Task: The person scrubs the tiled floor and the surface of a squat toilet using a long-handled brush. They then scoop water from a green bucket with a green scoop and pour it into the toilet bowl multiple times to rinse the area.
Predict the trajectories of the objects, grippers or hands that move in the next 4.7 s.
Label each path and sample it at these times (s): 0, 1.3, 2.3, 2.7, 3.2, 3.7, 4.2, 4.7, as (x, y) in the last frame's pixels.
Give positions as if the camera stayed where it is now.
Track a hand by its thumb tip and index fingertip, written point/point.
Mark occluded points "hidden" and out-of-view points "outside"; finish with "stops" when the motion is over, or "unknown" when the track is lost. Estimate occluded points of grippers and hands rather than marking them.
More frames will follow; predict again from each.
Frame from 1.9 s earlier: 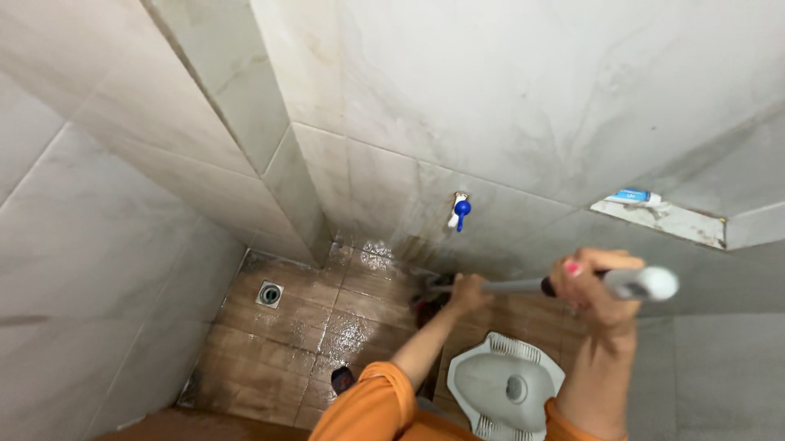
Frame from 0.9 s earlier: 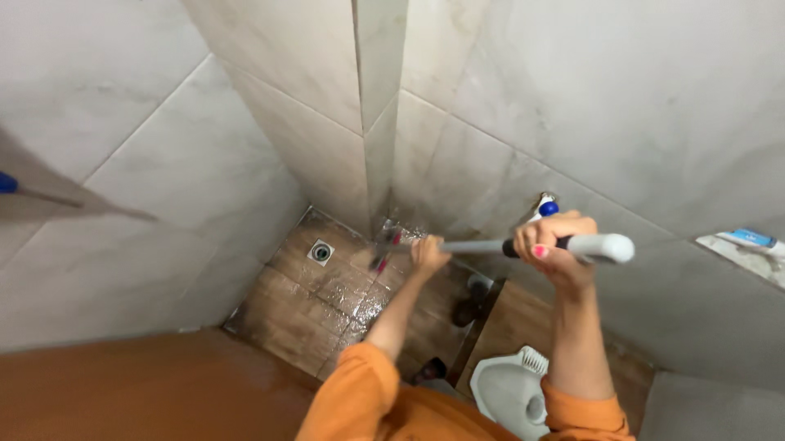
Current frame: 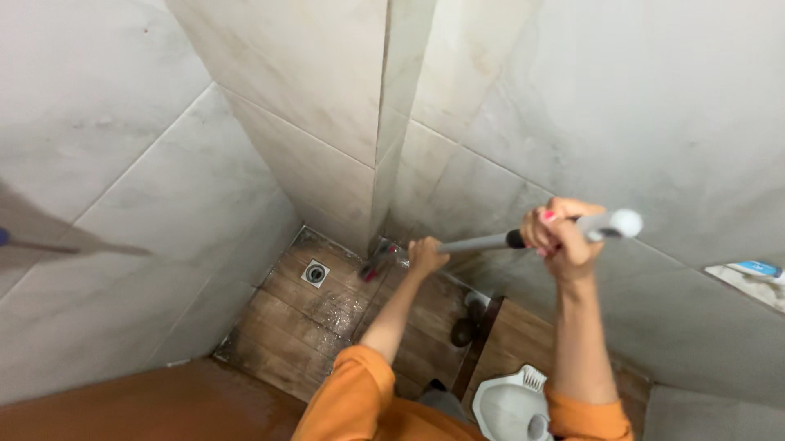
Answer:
long-handled grey scrub brush with pink bristles: (451, 247) (425, 288) (350, 336) (371, 351) (355, 342) (345, 320) (352, 310) (403, 291)
left hand: (448, 256)/(443, 252) (416, 277)/(406, 277) (341, 310)/(341, 314) (364, 334)/(365, 336) (351, 325)/(351, 326) (349, 308)/(343, 304) (352, 301)/(348, 296) (399, 293)/(393, 290)
right hand: (554, 212)/(566, 239) (501, 293)/(507, 298) (404, 350)/(425, 358) (421, 352)/(441, 355) (378, 328)/(404, 343) (386, 299)/(406, 316) (406, 321)/(423, 338) (458, 276)/(472, 293)

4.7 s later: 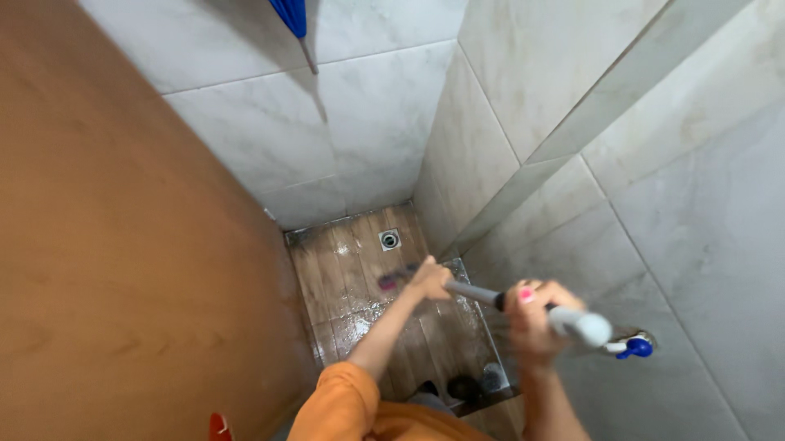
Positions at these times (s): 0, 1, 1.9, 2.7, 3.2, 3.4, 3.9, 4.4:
long-handled grey scrub brush with pink bristles: (457, 288) (432, 274) (557, 408) (537, 424) (489, 360) (489, 399) outside (422, 370)
left hand: (448, 296)/(445, 291) (434, 276)/(433, 261) (531, 406)/(531, 402) (514, 429)/(515, 424) (473, 377)/(492, 379) (470, 414)/(477, 414) outside (412, 379)/(416, 382)
right hand: (523, 288)/(526, 311) (491, 303)/(486, 322) outside outside outside outside outside (375, 400)/(349, 411)

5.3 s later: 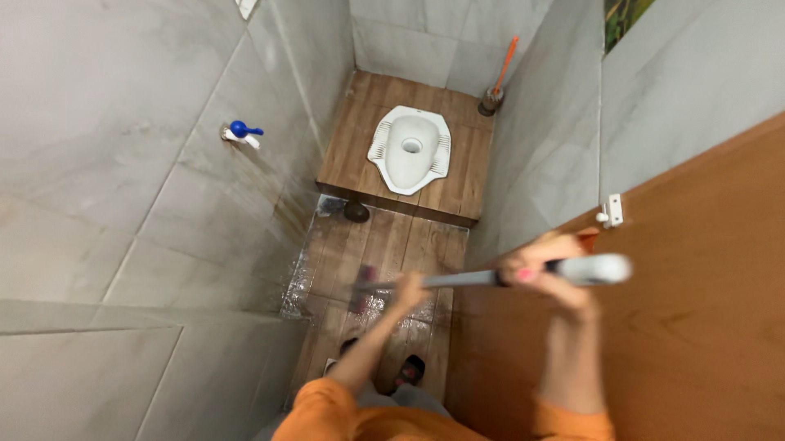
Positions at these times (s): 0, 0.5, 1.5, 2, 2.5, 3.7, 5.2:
long-handled grey scrub brush with pink bristles: (435, 282) (395, 281) (385, 240) (515, 220) (534, 227) (484, 194) (369, 109)
left hand: (432, 290)/(430, 281) (399, 289)/(395, 282) (387, 252)/(383, 250) (491, 240)/(491, 235) (512, 252)/(509, 251) (475, 224)/(469, 224) (387, 125)/(377, 127)
right hand: (521, 276)/(546, 285) (469, 277)/(485, 285) (454, 223)/(472, 237) (627, 192)/(627, 221) (667, 150)/(662, 180) (615, 101)/(611, 131) (379, 77)/(393, 108)

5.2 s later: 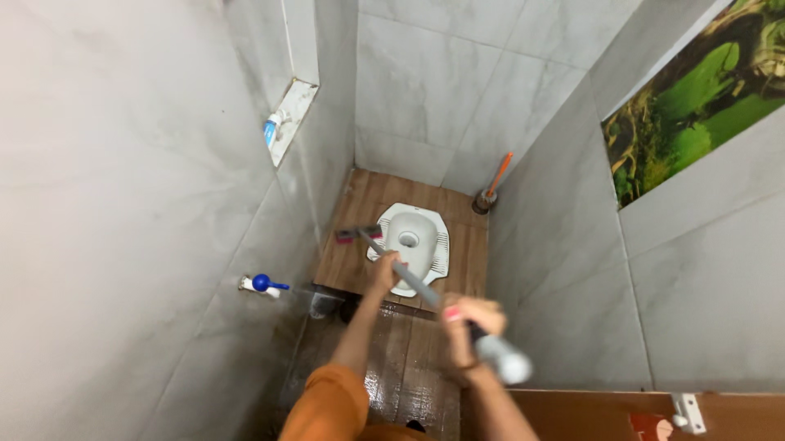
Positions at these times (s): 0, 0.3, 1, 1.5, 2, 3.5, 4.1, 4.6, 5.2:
long-handled grey scrub brush with pink bristles: (406, 274) (440, 279) (434, 254) (441, 261) (437, 236) (516, 214) (547, 242) (568, 254) (563, 241)
left hand: (411, 263)/(401, 265) (444, 283)/(433, 279) (441, 244)/(434, 247) (439, 251)/(435, 254) (435, 233)/(426, 239) (508, 238)/(502, 234) (528, 259)/(524, 254) (545, 266)/(542, 263) (540, 257)/(540, 255)
right hand: (451, 306)/(461, 331) (496, 291)/(502, 318) (474, 267)/(468, 280) (474, 285)/(470, 293) (478, 250)/(476, 257) (580, 222)/(579, 248) (643, 256)/(634, 272) (678, 291)/(665, 310) (630, 260)/(622, 280)

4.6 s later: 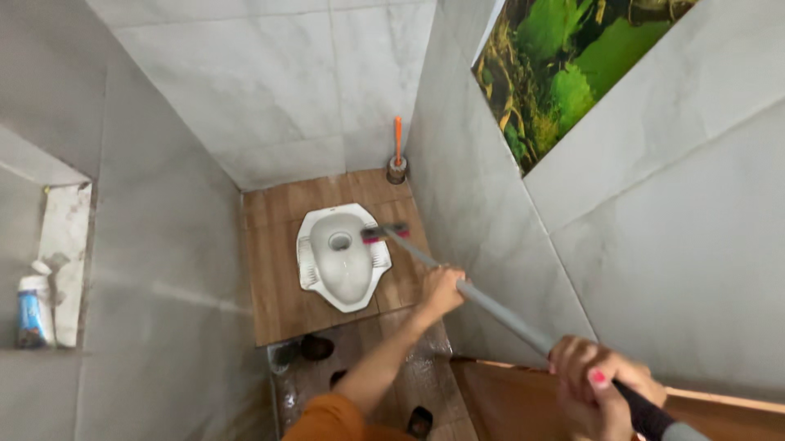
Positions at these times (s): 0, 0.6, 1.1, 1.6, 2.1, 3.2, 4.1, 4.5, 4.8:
long-handled grey scrub brush with pink bristles: (471, 293) (460, 281) (466, 280) (520, 347) (523, 366) (487, 375) (429, 343) (423, 329) (430, 330)
left hand: (461, 282)/(457, 281) (452, 278)/(451, 276) (459, 270)/(459, 271) (498, 337)/(500, 334) (493, 349)/(493, 338) (480, 363)/(476, 356) (433, 333)/(429, 330) (430, 321)/(421, 318) (433, 321)/(427, 322)
right hand: (587, 372)/(582, 388) (525, 339)/(527, 358) (543, 343)/(540, 357) outside outside (527, 408)/(536, 439) (469, 388)/(472, 399) (455, 366)/(452, 370) (464, 367)/(462, 376)

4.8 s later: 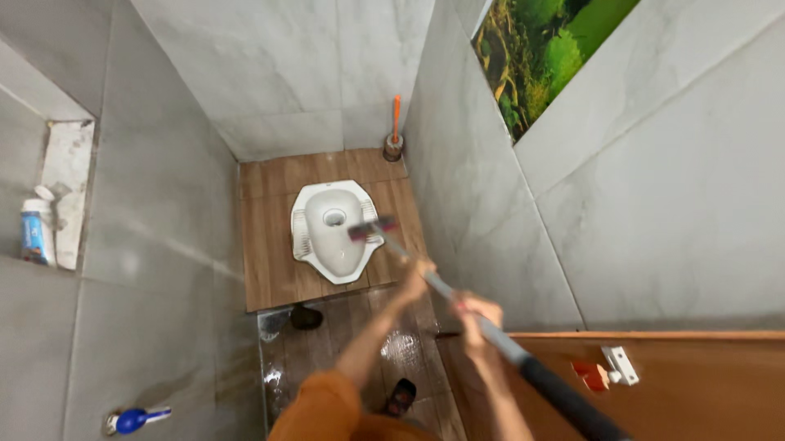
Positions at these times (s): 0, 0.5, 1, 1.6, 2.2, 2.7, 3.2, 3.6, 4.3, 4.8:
long-handled grey scrub brush with pink bristles: (435, 282) (431, 273) (438, 270) (445, 269) (446, 291) (334, 302) (307, 288) (300, 280) (302, 273) (319, 259)
left hand: (438, 280)/(432, 280) (438, 266)/(432, 269) (440, 264)/(432, 266) (442, 266)/(439, 267) (443, 288)/(437, 288) (342, 291)/(336, 293) (327, 276)/(320, 276) (320, 268)/(314, 269) (323, 266)/(315, 267) (332, 255)/(327, 250)
right hand: (467, 308)/(464, 318) (455, 298)/(451, 304) (458, 292)/(457, 301) (469, 287)/(464, 298) (476, 312)/(474, 324) (355, 333)/(360, 339) (322, 316)/(322, 320) (310, 304)/(312, 309) (306, 292)/(311, 304) (337, 268)/(345, 280)

